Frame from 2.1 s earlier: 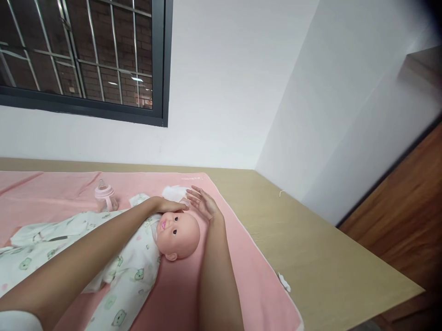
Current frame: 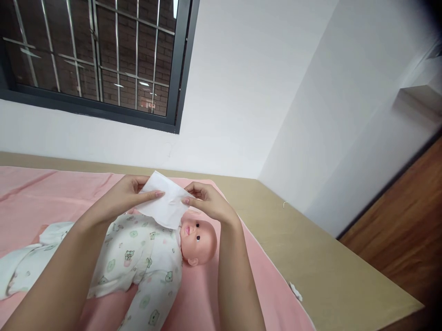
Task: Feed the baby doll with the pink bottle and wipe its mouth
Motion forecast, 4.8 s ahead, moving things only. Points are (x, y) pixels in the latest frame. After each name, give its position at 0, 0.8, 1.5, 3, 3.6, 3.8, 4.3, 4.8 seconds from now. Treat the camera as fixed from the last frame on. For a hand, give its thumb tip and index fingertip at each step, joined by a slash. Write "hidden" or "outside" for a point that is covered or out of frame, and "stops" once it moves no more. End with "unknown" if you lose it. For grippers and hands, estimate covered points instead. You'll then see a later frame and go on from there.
white tissue: (164, 200) (179, 218) (176, 217) (174, 241) (175, 235) (177, 233) (179, 237) (181, 237)
left hand: (165, 195)/(167, 192) (168, 215)/(170, 209) (180, 209)/(177, 211) (181, 230)/(181, 230) (177, 223)/(186, 220) (177, 221)/(187, 218) (183, 227)/(191, 224) (181, 225)/(190, 225)
right hand: (181, 199)/(183, 198) (185, 203)/(181, 204) (180, 203)/(174, 187) (197, 210)/(194, 208) stops

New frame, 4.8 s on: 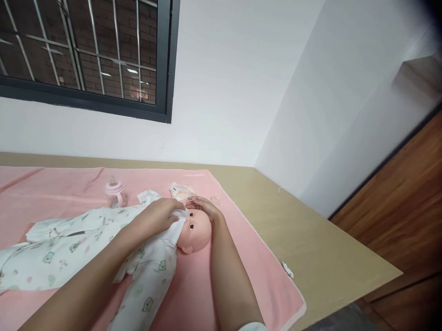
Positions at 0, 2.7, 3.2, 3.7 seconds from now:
white tissue: (174, 226) (164, 225) stops

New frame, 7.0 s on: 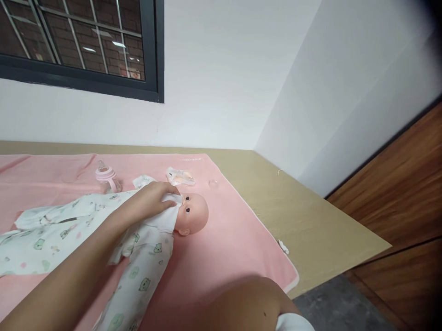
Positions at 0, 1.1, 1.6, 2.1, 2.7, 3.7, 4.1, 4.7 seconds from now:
white tissue: (166, 212) (161, 203) (151, 196) (139, 196) (152, 188) (185, 172) stops
left hand: (173, 200)/(179, 199) (168, 192)/(173, 189) (155, 186)/(155, 186) (141, 169)/(141, 183) (141, 170)/(150, 171) (102, 155)/(101, 160) (100, 156)/(99, 160) (102, 177)/(94, 162)

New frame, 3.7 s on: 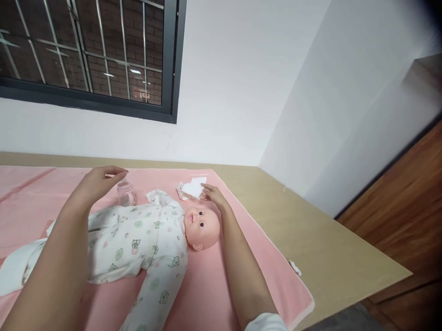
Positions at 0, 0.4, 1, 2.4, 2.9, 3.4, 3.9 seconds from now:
pink baby bottle: (126, 192) (126, 192) (126, 191) (125, 183) (159, 182) (162, 187) (159, 188)
clear bottle cap: hidden hidden (223, 196) (225, 179) (189, 172) (181, 175) (179, 177)
left hand: (130, 173)/(126, 176) (128, 173)/(124, 176) (123, 191)/(116, 176) (131, 184)/(125, 170) (163, 187)/(167, 167) (166, 194)/(171, 166) (164, 195)/(173, 168)
right hand: (203, 190)/(200, 184) (211, 189)/(206, 185) (219, 198)/(223, 191) (220, 178)/(230, 174) (180, 180)/(190, 157) (177, 181)/(183, 160) (177, 181)/(180, 162)

